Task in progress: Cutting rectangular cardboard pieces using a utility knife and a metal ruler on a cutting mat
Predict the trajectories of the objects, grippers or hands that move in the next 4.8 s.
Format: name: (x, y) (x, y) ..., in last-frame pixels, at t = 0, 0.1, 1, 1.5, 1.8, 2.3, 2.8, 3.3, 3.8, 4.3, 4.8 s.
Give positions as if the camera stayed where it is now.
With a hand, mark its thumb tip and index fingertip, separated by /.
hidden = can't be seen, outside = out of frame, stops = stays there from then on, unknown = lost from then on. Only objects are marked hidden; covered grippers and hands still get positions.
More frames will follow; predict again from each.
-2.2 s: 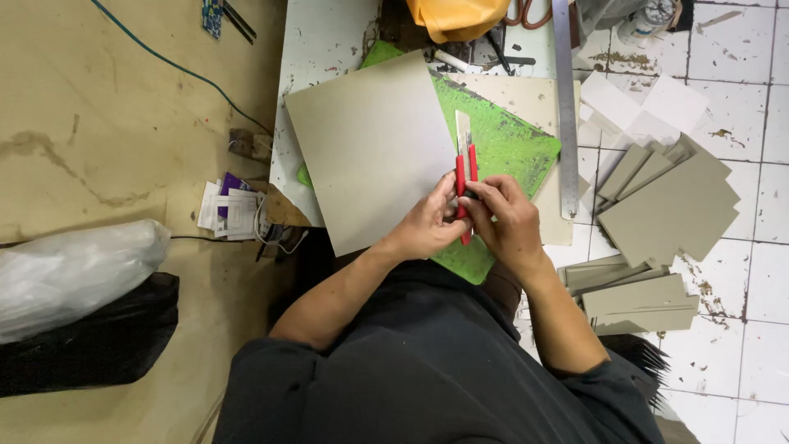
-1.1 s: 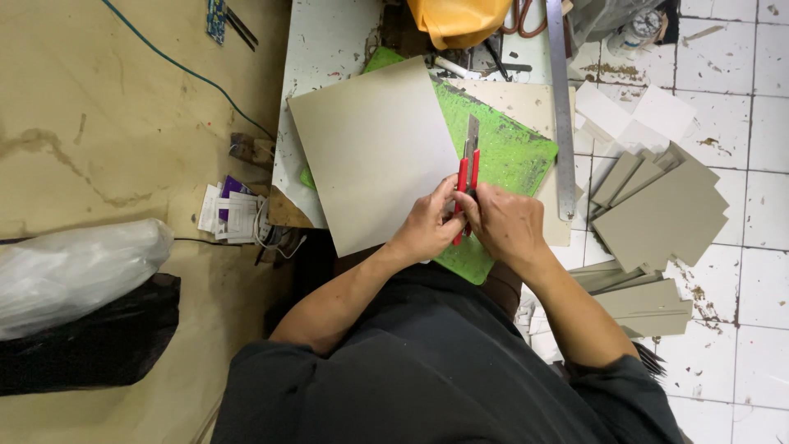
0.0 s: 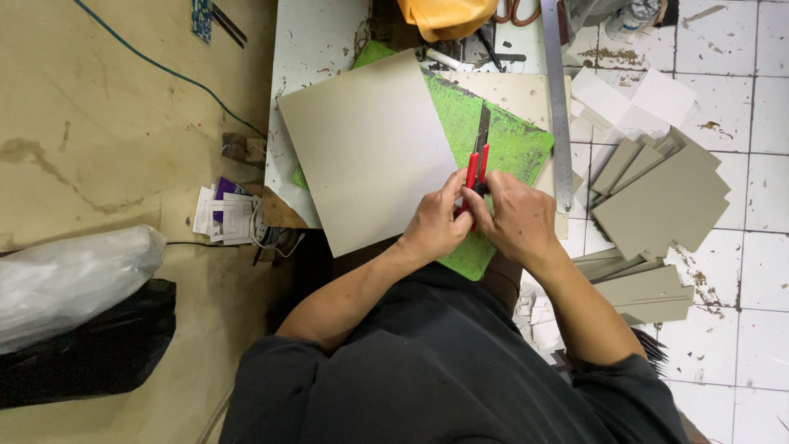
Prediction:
red utility knife: (477, 166) (479, 164) (516, 55) (518, 72) stops
stack of grey cardboard sheets: (367, 149) (367, 149) (373, 146) (375, 148) (371, 160) (365, 159) (372, 140) (435, 150) (437, 159) (445, 156) (455, 159)
green cutting mat: (469, 138) (469, 138) (469, 138) (454, 162) (455, 170) (422, 203) stops
left hand: (464, 210)/(472, 172) (470, 208)/(475, 169) (347, 165)/(300, 137) (324, 165)/(292, 151) (320, 179)/(293, 168) (321, 212)/(288, 194) (301, 212)/(280, 189) (352, 186)/(334, 170) (349, 194)/(335, 184) (351, 193)/(338, 179) (350, 192)/(346, 180)
right hand: (467, 195)/(490, 195) (469, 188)/(491, 193) (513, 73)/(534, 71) (484, 120)/(495, 103) (479, 133)/(490, 113) (444, 176)/(446, 151) (450, 184)/(449, 161) (496, 183)/(505, 174) (501, 185)/(502, 162) (505, 184)/(508, 159) (516, 180)/(513, 167)

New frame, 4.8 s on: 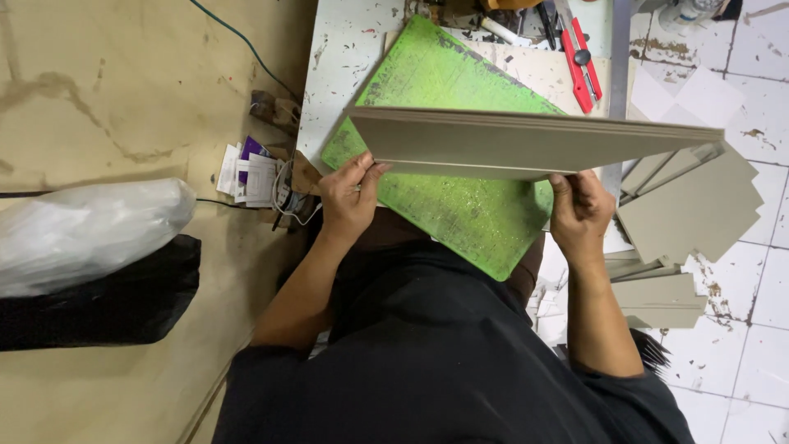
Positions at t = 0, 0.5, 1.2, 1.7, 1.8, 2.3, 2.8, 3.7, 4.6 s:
stack of grey cardboard sheets: (499, 144) (500, 162) (475, 160) (468, 154) (471, 148) (475, 132) stops
left hand: (384, 168)/(382, 156) (383, 171)/(383, 170) (401, 128)/(404, 116) (415, 103)/(418, 91) (417, 96)/(420, 84) (422, 85)/(424, 72) (419, 82)/(421, 72) (355, 103)/(340, 92) (399, 237)/(393, 211)
right hand: (561, 173)/(560, 159) (558, 180)/(555, 177) (473, 262)/(473, 277) (468, 241)/(460, 249) (473, 236)/(468, 243) (482, 230)/(466, 226) (491, 188)/(470, 161) (492, 180)/(462, 167) (494, 182)/(461, 169)

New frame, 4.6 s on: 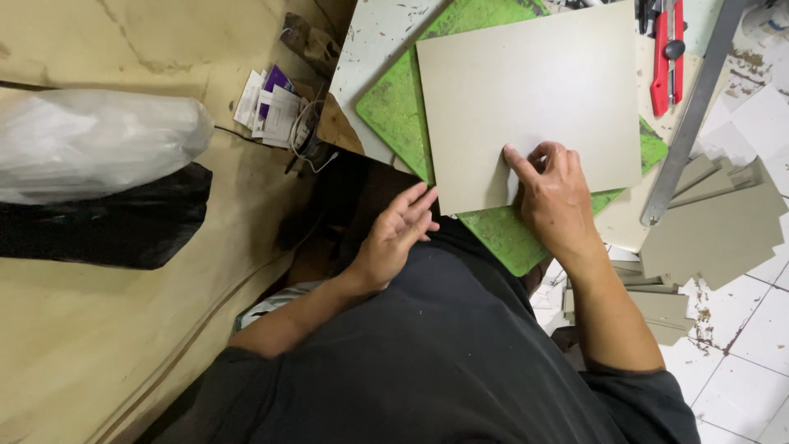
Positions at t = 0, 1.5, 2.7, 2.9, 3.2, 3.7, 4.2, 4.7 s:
left hand: (428, 217)/(424, 185) (434, 224)/(420, 176) (429, 116)/(413, 86) (431, 123)/(416, 92) (431, 137)/(417, 106) (430, 143)/(418, 111) (432, 153)/(418, 119) (417, 60)/(394, 29)
right hand: (541, 177)/(508, 155) (540, 177)/(509, 154) (522, 173)/(510, 151) (513, 173)/(513, 149) (512, 175)/(513, 146) stops

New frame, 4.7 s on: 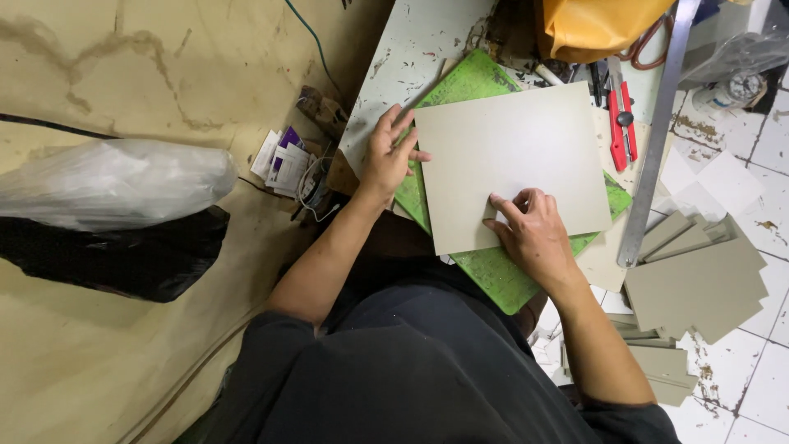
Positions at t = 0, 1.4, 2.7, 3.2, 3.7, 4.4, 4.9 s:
long metal ruler: (658, 130) (658, 130) (664, 126) (671, 127) (718, 206) (501, 173) (489, 163)
left hand: (412, 130)/(394, 106) (428, 293)/(435, 259) (478, 187)/(477, 121) (471, 191)/(475, 124) (478, 188)/(474, 115) (480, 191)/(465, 114) (477, 193)/(464, 109)
right hand: (491, 224)/(495, 200) (488, 225)/(492, 201) (620, 213)/(650, 194) (638, 224)/(665, 205) (612, 326)/(645, 323) (513, 335)/(539, 317) (501, 316)/(524, 291)

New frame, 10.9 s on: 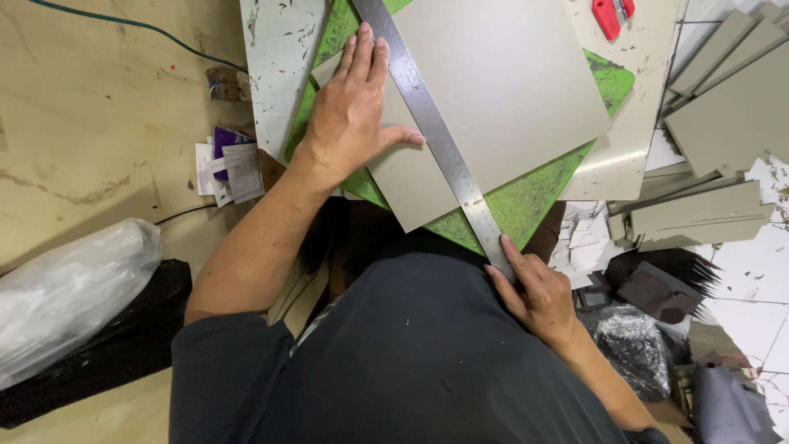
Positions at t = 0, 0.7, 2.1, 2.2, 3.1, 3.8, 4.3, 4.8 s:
red utility knife: (611, 15) (611, 15) (611, 15) (611, 15) (611, 15) (611, 15) outside (277, 75)
left hand: (428, 146)/(378, 38) (428, 146)/(379, 38) (427, 145)/(378, 37) (427, 145)/(378, 37) (425, 147)/(375, 42) (447, 154)/(379, 39) (443, 161)/(384, 44) (439, 159)/(386, 50)
right hand: (490, 270)/(506, 238) (491, 270)/(506, 240) (491, 270)/(504, 240) (492, 270)/(505, 239) (462, 233)/(467, 194) (493, 191)/(486, 178) outside (449, 131)/(451, 78)

